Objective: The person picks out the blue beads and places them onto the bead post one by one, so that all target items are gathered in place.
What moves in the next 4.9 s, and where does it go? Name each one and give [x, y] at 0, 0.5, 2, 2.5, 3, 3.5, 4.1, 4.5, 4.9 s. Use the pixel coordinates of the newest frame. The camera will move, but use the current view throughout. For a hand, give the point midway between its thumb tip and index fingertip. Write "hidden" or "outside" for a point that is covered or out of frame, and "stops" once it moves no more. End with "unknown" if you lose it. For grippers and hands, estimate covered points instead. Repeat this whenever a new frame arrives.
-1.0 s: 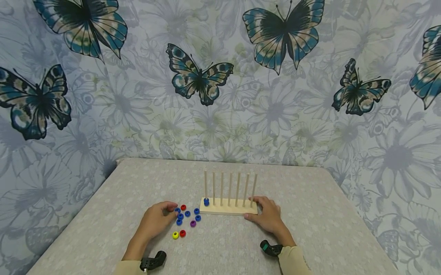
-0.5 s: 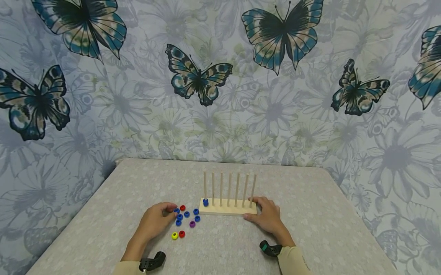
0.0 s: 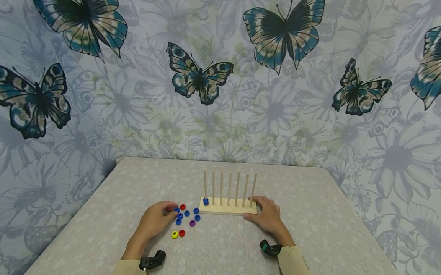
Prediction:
blue bead: [176, 209] [176, 209] [176, 207] [176, 207] [176, 205] [177, 203] [179, 199] [178, 194] [182, 183]
left hand: [172, 210] [172, 209] [173, 207] [172, 207] [172, 205] [173, 203] [175, 199] [175, 193] [178, 183]

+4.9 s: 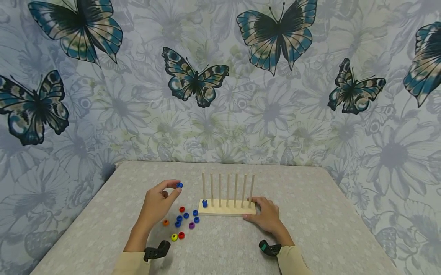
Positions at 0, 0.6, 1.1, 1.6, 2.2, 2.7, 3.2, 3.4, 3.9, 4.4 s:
blue bead: [180, 186] [189, 175] [198, 168] [200, 169] [201, 170] [202, 170] [202, 171] stops
left hand: [176, 185] [185, 175] [194, 169] [196, 169] [197, 169] [198, 169] [198, 170] stops

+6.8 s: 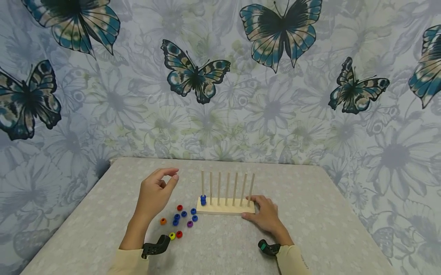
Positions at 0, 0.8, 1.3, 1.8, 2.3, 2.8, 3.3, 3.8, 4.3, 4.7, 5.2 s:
left hand: [173, 173] [170, 200] [168, 208] [168, 212] [169, 218] [170, 222] stops

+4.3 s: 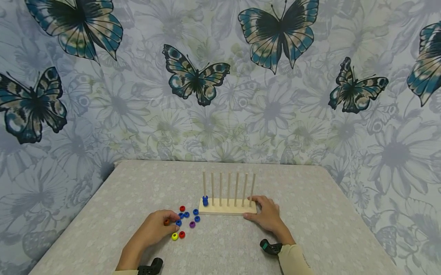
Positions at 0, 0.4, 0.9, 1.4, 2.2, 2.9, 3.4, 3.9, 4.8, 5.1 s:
blue bead: [178, 223] [178, 223] [178, 223] [179, 220] [178, 208] [175, 198] [179, 185] [187, 175] [196, 167] [197, 167]
left hand: [175, 224] [174, 224] [175, 224] [176, 221] [173, 208] [171, 199] [175, 186] [184, 174] [193, 167] [194, 166]

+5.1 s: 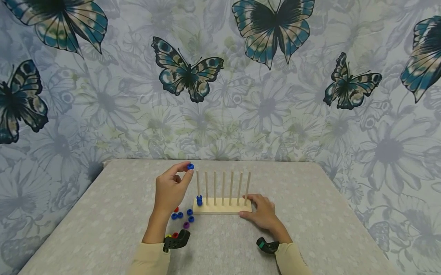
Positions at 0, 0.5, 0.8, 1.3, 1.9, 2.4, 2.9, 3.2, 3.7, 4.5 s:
blue bead: [190, 167] [192, 167] [195, 167] [195, 168] [197, 168] [197, 169] [197, 169] [197, 170] [197, 171] [199, 196]

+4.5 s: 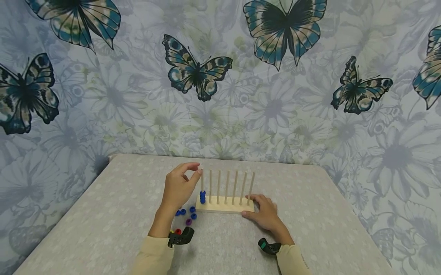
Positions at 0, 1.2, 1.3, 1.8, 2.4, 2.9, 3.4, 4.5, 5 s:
left hand: [195, 167] [183, 172] [182, 174] [176, 184] [174, 189] [170, 191] [168, 195] [174, 207] [175, 211]

